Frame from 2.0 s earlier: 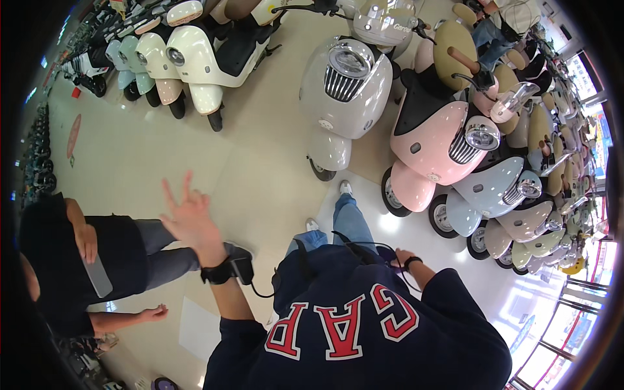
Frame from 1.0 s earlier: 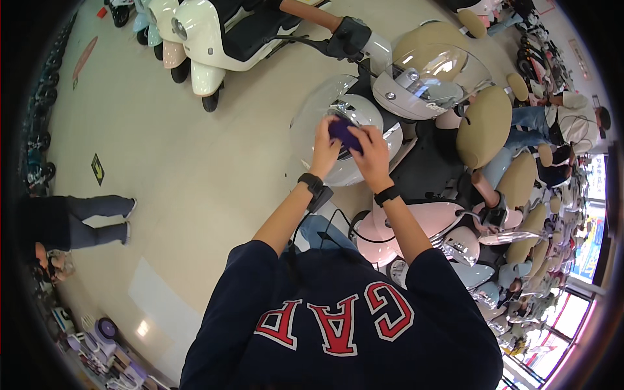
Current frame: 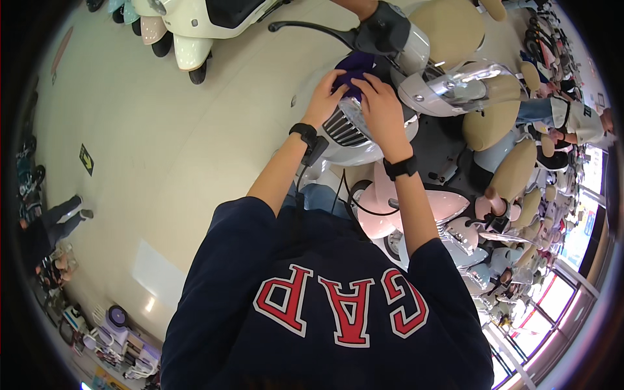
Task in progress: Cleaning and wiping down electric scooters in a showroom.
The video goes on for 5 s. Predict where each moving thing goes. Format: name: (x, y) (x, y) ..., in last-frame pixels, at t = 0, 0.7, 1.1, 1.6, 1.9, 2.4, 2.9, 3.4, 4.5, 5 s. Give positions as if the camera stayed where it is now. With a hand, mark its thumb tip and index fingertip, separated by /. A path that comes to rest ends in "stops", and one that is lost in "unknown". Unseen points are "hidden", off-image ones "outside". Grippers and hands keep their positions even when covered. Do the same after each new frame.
purple cleaning cloth: (353, 78) (304, 125) (310, 107) (308, 133) (307, 145) (309, 155) (305, 184) (296, 218) (337, 293) (373, 285)
left hand: (348, 87)/(346, 74) (306, 139)/(305, 127) (305, 116)/(312, 102) (300, 140)/(311, 131) (301, 153)/(310, 144) (305, 164)/(310, 154) (299, 187)/(304, 178) (290, 219)/(291, 210) (330, 289)/(337, 285) (366, 275)/(374, 274)
right hand: (364, 95)/(357, 80) (315, 139)/(311, 129) (322, 124)/(316, 111) (318, 151)/(312, 142) (320, 161)/(312, 153) (317, 169)/(313, 162) (311, 192)/(309, 185) (303, 222)/(301, 214) (343, 298)/(346, 295) (377, 295)/(381, 289)

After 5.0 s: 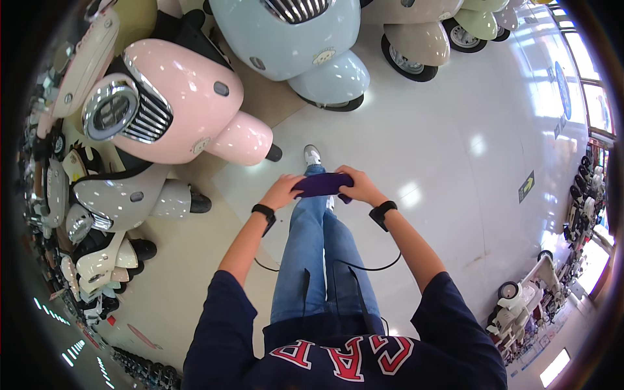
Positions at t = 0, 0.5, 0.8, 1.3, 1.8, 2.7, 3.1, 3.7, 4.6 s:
purple cleaning cloth: (322, 185) (286, 41) (307, 8) (313, 8) (328, 35) (264, 27) (226, 20) (289, 65) (311, 76)
left hand: (299, 191)/(305, 176) (247, 70)/(258, 39) (280, 36)/(288, 11) (310, 32)/(287, 12) (331, 54)/(313, 38) (279, 40)/(254, 43) (257, 31)/(231, 31) (309, 63)/(305, 62) (331, 71)/(316, 69)
right hand: (342, 186)/(335, 174) (324, 47)/(306, 33) (332, 11)/outside (342, 4)/outside (345, 40)/(339, 17) (270, 38)/(243, 22) (225, 30)/(205, 12) (289, 75)/(271, 79) (316, 77)/(302, 82)

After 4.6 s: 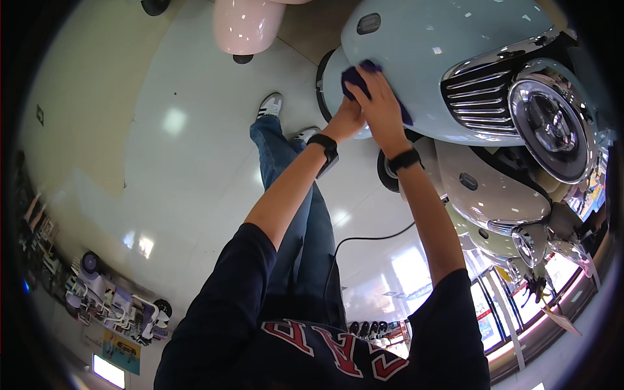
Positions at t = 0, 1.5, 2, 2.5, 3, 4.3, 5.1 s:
purple cleaning cloth: (367, 87) (386, 73) (430, 128) (476, 134) (526, 135) (465, 146) (403, 126)
left hand: (378, 108)/(376, 86) (382, 104)/(380, 74) (427, 150)/(435, 122) (464, 160)/(495, 156) (485, 143)/(504, 132) (434, 172)/(448, 146) (396, 147)/(390, 143)
right hand: (368, 99)/(357, 82) (394, 90)/(393, 78) (439, 155)/(447, 151) (474, 147)/(490, 141) (537, 151)/(564, 138) (452, 152)/(483, 145) (399, 139)/(393, 123)

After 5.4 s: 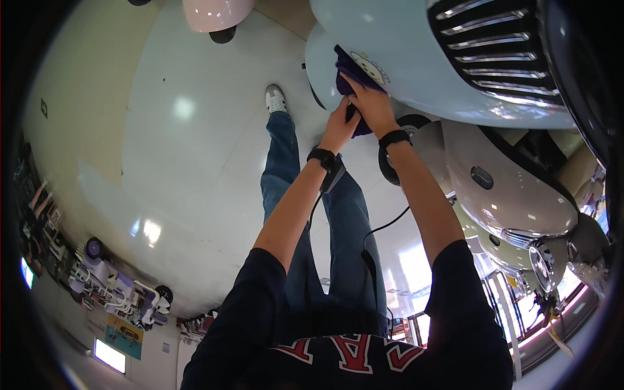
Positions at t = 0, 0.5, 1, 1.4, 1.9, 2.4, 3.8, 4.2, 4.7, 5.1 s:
purple cleaning cloth: (356, 86) (337, 88) (318, 65) (346, 89) (365, 105) (378, 112) hidden hidden hidden hidden
left hand: (361, 106)/(355, 98) (337, 116)/(332, 106) (325, 95)/(317, 92) (350, 121)/(342, 109) (349, 127)/(347, 111) (365, 131)/(367, 115) unknown
right hand: (351, 94)/(337, 73) (331, 102)/(324, 80) (314, 78)/(307, 63) (343, 103)/(333, 81) (349, 111)/(377, 93) (374, 111)/(388, 101) unknown

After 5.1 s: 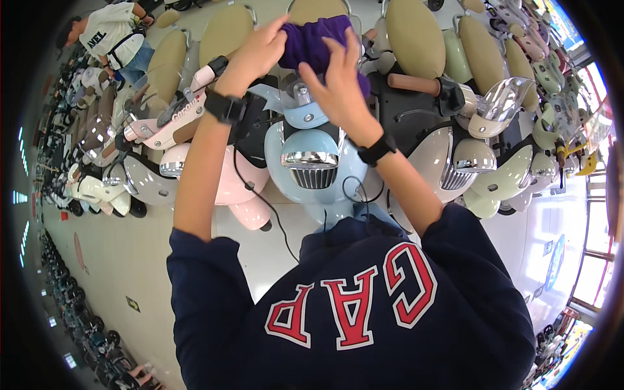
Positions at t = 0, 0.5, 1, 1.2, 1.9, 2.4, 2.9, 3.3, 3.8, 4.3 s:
purple cleaning cloth: (320, 45) (348, 52) (343, 49) (317, 62) (310, 77) (350, 47) (355, 42) (310, 89) (305, 136) (342, 205)
left hand: (280, 32)/(292, 24) (334, 11)/(331, 14) (319, 20)/(316, 23) (270, 41)/(280, 41) (268, 43)/(283, 47) (361, 24)/(348, 26) (352, 27)/(347, 18) (277, 85)/(269, 72) (288, 137)/(285, 121) (327, 198)/(334, 189)
right hand: (301, 71)/(331, 37) (315, 53)/(344, 29) (315, 60)/(336, 35) (298, 90)/(310, 54) (298, 95)/(313, 61) (340, 50)/(350, 37) (338, 64)/(350, 45) (309, 124)/(306, 93) (319, 163)/(315, 143) (357, 213)/(354, 198)

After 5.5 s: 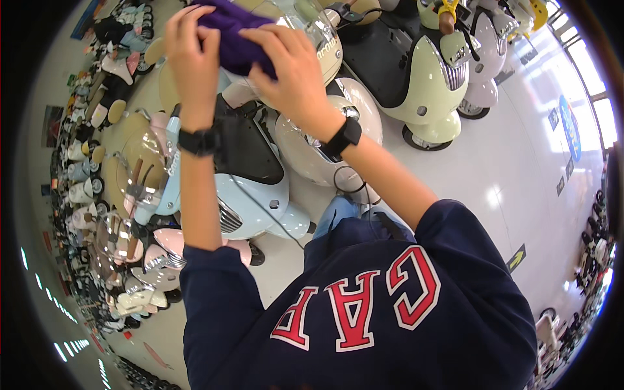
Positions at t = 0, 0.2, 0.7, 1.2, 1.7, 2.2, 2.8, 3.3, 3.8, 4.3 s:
purple cleaning cloth: (238, 37) (284, 33) (269, 77) (274, 45) (316, 20) (273, 30) (275, 105) (318, 117) (320, 112) (317, 126)
left hand: (211, 26)/(211, 9) (248, 20)/(243, 16) (223, 72)/(233, 74) (265, 33)/(249, 22) (316, 6)/outside (260, 26)/(244, 20) (267, 119)/(251, 107) (323, 133)/(303, 118) (330, 119)/(309, 109) (294, 145)/(292, 145)
right hand: (257, 65)/(250, 35) (275, 76)/(268, 36) (265, 121)/(245, 90) (272, 93)/(254, 62) (308, 41)/(311, 11) (283, 63)/(260, 38) (309, 128)/(281, 117) (352, 120)/(332, 122) (351, 119)/(328, 108) (310, 143)/(297, 134)

